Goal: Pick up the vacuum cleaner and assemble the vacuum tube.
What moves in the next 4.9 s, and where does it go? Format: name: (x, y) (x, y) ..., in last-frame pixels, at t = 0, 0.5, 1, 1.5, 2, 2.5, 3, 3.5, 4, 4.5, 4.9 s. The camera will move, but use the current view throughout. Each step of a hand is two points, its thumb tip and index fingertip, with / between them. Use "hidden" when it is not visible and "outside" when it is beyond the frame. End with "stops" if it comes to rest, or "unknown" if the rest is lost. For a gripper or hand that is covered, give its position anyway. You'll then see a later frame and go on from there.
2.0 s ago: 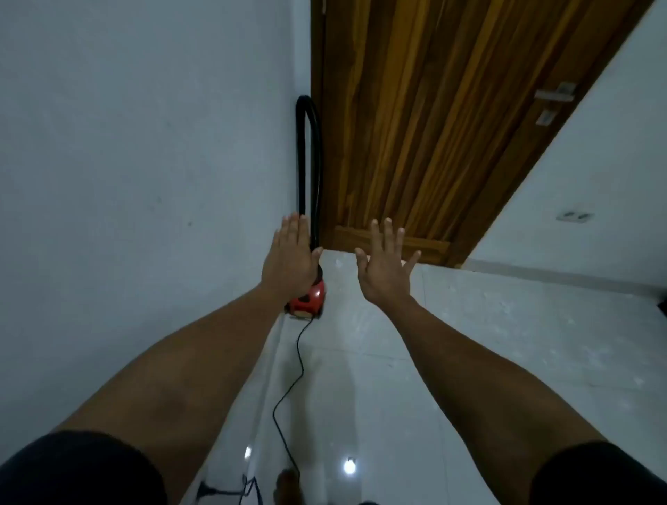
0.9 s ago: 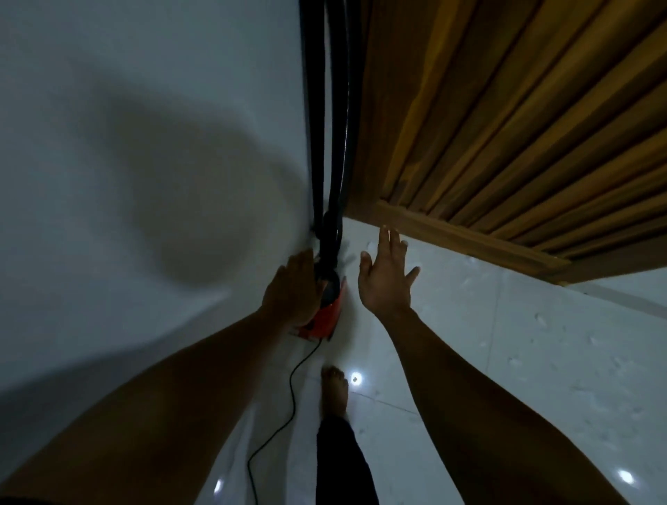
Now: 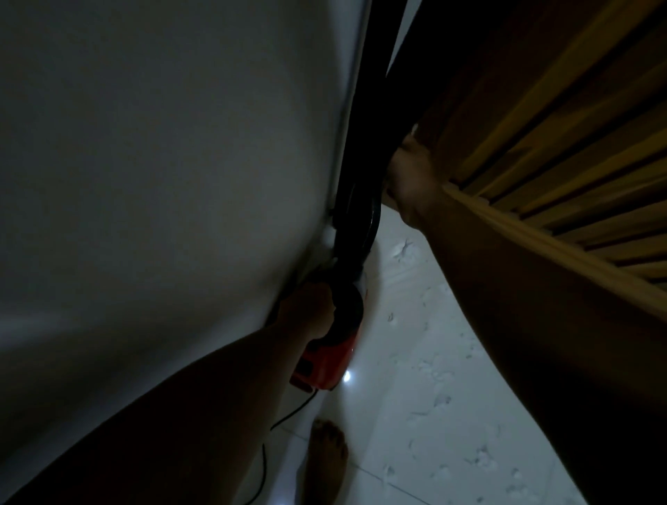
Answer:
red canister vacuum cleaner: (328, 335) (326, 335) (327, 335) (326, 336) (308, 374) outside hidden hidden hidden hidden hidden
black vacuum tube with hose and floor nozzle: (365, 120) (365, 128) (363, 131) (366, 130) (400, 112) hidden hidden hidden hidden hidden hidden
left hand: (334, 303)/(320, 288) (334, 305)/(315, 298) (334, 304)/(315, 295) (335, 305)/(316, 286) (319, 357)/(298, 326) unknown
right hand: (378, 150)/(380, 142) (398, 124)/(387, 123) (334, 161)/(365, 147) (338, 144)/(358, 128) (362, 168)/(378, 164) unknown

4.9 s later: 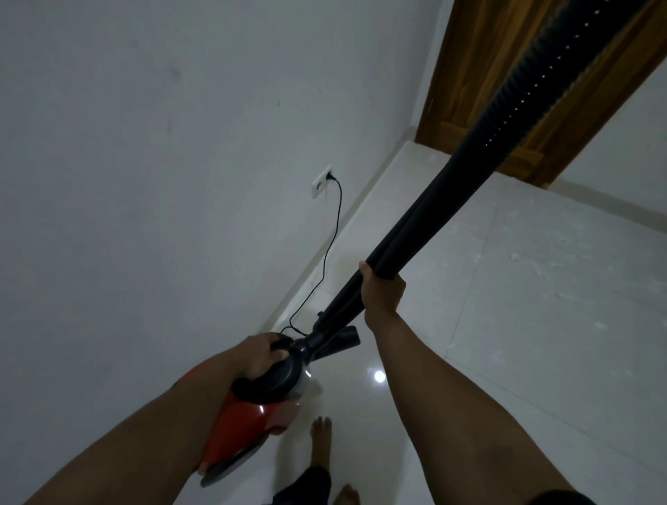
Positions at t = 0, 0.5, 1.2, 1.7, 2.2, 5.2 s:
red canister vacuum cleaner: (255, 401) (301, 383) (339, 344) (347, 343) (350, 341) (353, 361)
black vacuum tube with hose and floor nozzle: (406, 234) (436, 248) (407, 250) (394, 256) (394, 259) (416, 224)
left hand: (286, 350)/(289, 339) (326, 347)/(325, 338) (353, 328)/(349, 325) (360, 326)/(356, 324) (360, 332)/(356, 327) (412, 232)/(409, 214)
right hand: (360, 262)/(369, 267) (393, 263)/(401, 265) (384, 263)/(394, 265) (378, 268)/(387, 266) (378, 272)/(388, 268) unknown

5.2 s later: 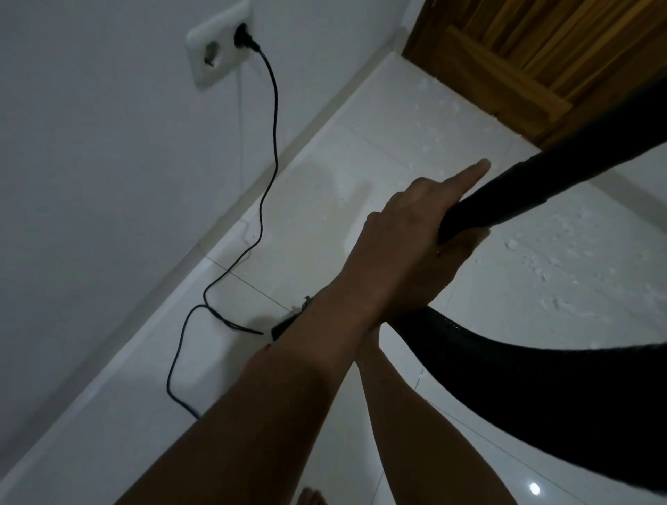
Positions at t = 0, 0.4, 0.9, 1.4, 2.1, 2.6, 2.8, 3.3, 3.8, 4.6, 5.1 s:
black vacuum tube with hose and floor nozzle: (490, 205) (502, 172) (525, 108) (593, 171) hidden hidden hidden outside outside outside (437, 468)

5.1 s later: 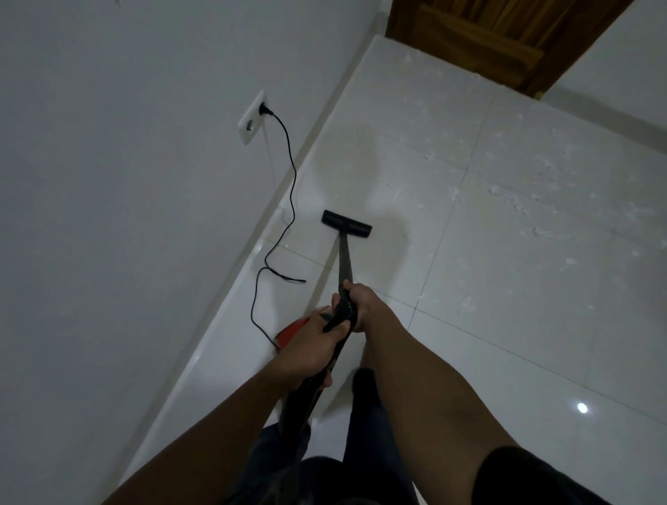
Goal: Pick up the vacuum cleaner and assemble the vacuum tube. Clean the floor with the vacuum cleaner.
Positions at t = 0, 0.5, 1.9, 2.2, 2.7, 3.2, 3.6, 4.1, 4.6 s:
black vacuum tube with hose and floor nozzle: (345, 276) (376, 231) (387, 116) (392, 87) (405, 47) (409, 34) (409, 28) (403, 18) (399, 13)
left hand: (347, 315)/(344, 321) (383, 279)/(378, 268) (388, 138)/(386, 127) (389, 106)/(386, 96) (402, 61)/(400, 55) (399, 49)/(395, 46) (403, 43)/(401, 35) (401, 34)/(397, 27) (395, 30)/(390, 25)
right hand: (339, 283)/(333, 294) (359, 248)/(356, 253) (376, 135)/(371, 142) (382, 108)/(377, 117) (397, 73)/(392, 76) (399, 59)/(397, 63) (401, 49)/(401, 54) (395, 39)/(393, 44) (390, 32)/(387, 37)

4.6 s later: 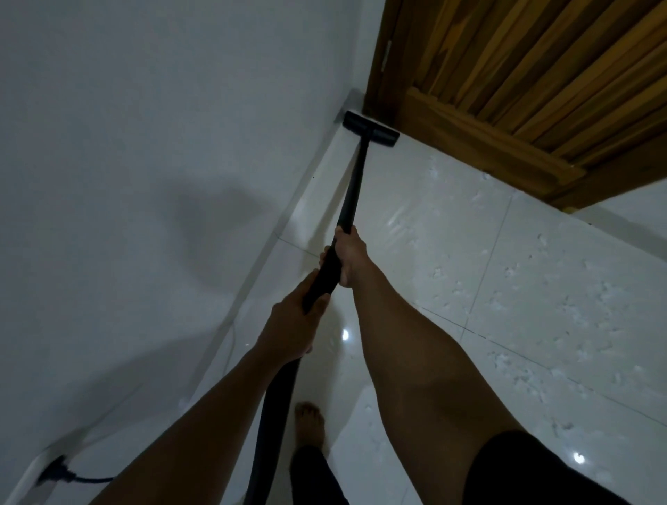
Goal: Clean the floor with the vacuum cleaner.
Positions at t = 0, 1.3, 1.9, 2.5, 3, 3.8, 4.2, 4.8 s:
black vacuum tube with hose and floor nozzle: (347, 217) outside outside outside outside outside outside outside
left hand: (328, 292)/(323, 264) outside unknown
right hand: (336, 231)/(333, 229) outside outside outside outside outside outside outside

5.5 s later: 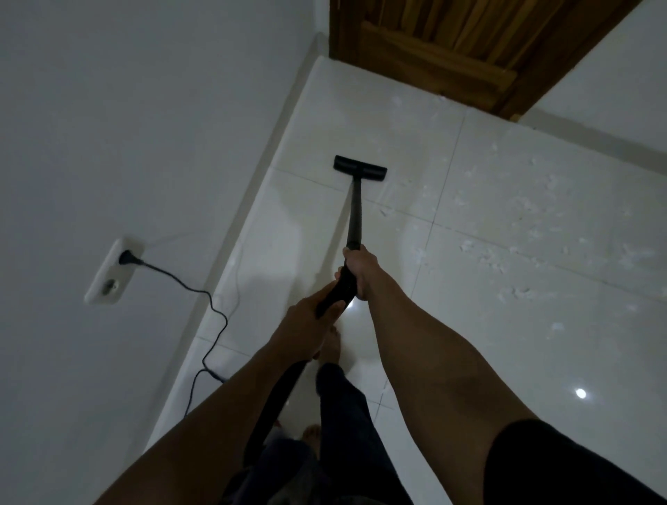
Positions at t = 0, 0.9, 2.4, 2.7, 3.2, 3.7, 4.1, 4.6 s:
black vacuum tube with hose and floor nozzle: (354, 237) (368, 203) (379, 138) (378, 170) (347, 311) outside outside outside
left hand: (342, 298)/(341, 273) (353, 259)/(349, 237) (364, 179)/(361, 165) (357, 224)/(352, 207) (319, 418)/(320, 380) outside outside outside
right hand: (344, 252)/(345, 251) (355, 223)/(357, 222) (368, 155)/(371, 153) (363, 192)/(377, 186) (330, 331)/(348, 311) outside outside outside

